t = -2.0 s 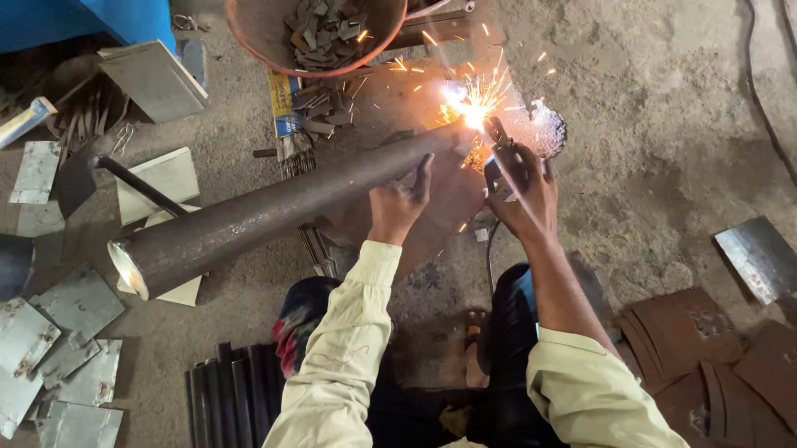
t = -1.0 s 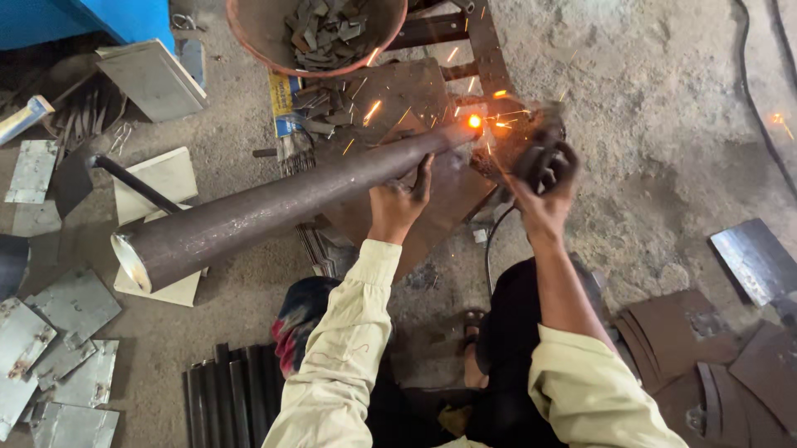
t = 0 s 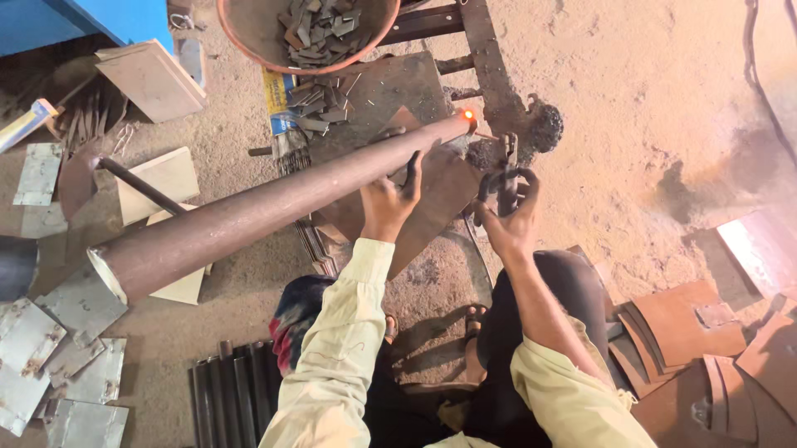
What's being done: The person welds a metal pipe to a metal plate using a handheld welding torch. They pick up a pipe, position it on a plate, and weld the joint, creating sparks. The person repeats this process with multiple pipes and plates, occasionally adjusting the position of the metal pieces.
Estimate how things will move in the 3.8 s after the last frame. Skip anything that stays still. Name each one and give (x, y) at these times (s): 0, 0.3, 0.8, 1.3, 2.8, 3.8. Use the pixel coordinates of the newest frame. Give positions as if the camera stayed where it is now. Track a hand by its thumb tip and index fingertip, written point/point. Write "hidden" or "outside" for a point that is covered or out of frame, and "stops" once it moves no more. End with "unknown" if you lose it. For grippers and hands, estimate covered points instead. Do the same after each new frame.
dark steel pipe: (293, 199) (290, 200) (290, 200) (291, 199) (299, 211) (383, 18)
rusty metal plate: (433, 197) (433, 197) (433, 197) (433, 197) (433, 197) (462, 39)
handheld welding torch: (507, 180) (500, 181) (491, 182) (494, 181) (581, 188) (490, 186)
left hand: (417, 154)/(399, 138) (421, 154)/(402, 138) (418, 152)/(404, 138) (420, 152)/(406, 136) (412, 163)/(400, 156) (408, 31)/(383, 8)
right hand: (476, 204)/(524, 171) (472, 207)/(516, 170) (462, 205)/(501, 170) (466, 206)/(492, 168) (591, 179)/(574, 185) (467, 199)/(500, 182)

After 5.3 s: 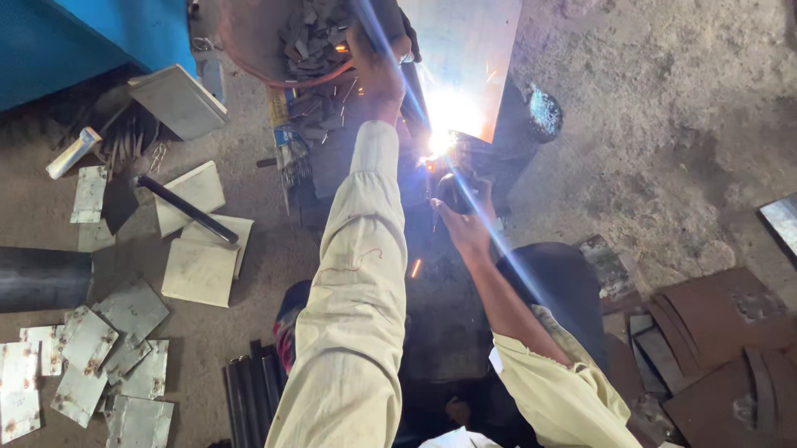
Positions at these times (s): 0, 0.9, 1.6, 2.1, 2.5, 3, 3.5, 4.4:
dark steel pipe: (386, 37) (387, 36) (379, 41) (240, 107) (216, 140) (462, 214) (441, 302) (434, 294)
rusty metal plate: (461, 62) (462, 64) (452, 70) (437, 60) (445, 148) (451, 312) (420, 283) (420, 279)
handheld welding torch: (458, 187) (457, 185) (510, 197) (693, 278) (644, 368) (728, 367) stops
left hand: (405, 42)/(376, 17) (404, 45)/(374, 20) (390, 51)/(369, 19) (343, 136)/(316, 111) (345, 190)/(312, 167) (433, 271)/(420, 232) (429, 282)/(438, 263) (350, 277)/(348, 256)
right hand: (432, 203)/(458, 185) (439, 203)/(466, 177) (518, 198)/(503, 183) (761, 303)/(689, 261) (656, 357)/(635, 364) (581, 273)/(525, 276) (436, 313)/(440, 312) (431, 316)/(437, 310)

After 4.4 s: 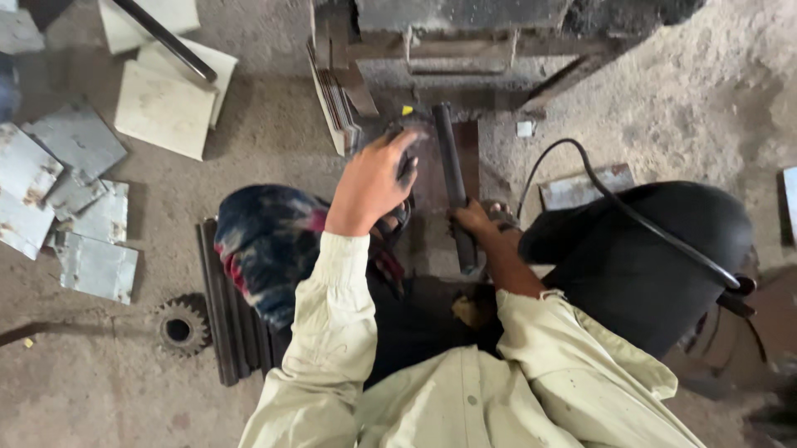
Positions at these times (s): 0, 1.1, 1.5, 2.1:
left hand: (414, 160)/(418, 131) (438, 155)/(435, 135) (465, 200)/(447, 205) (463, 201)/(440, 203)

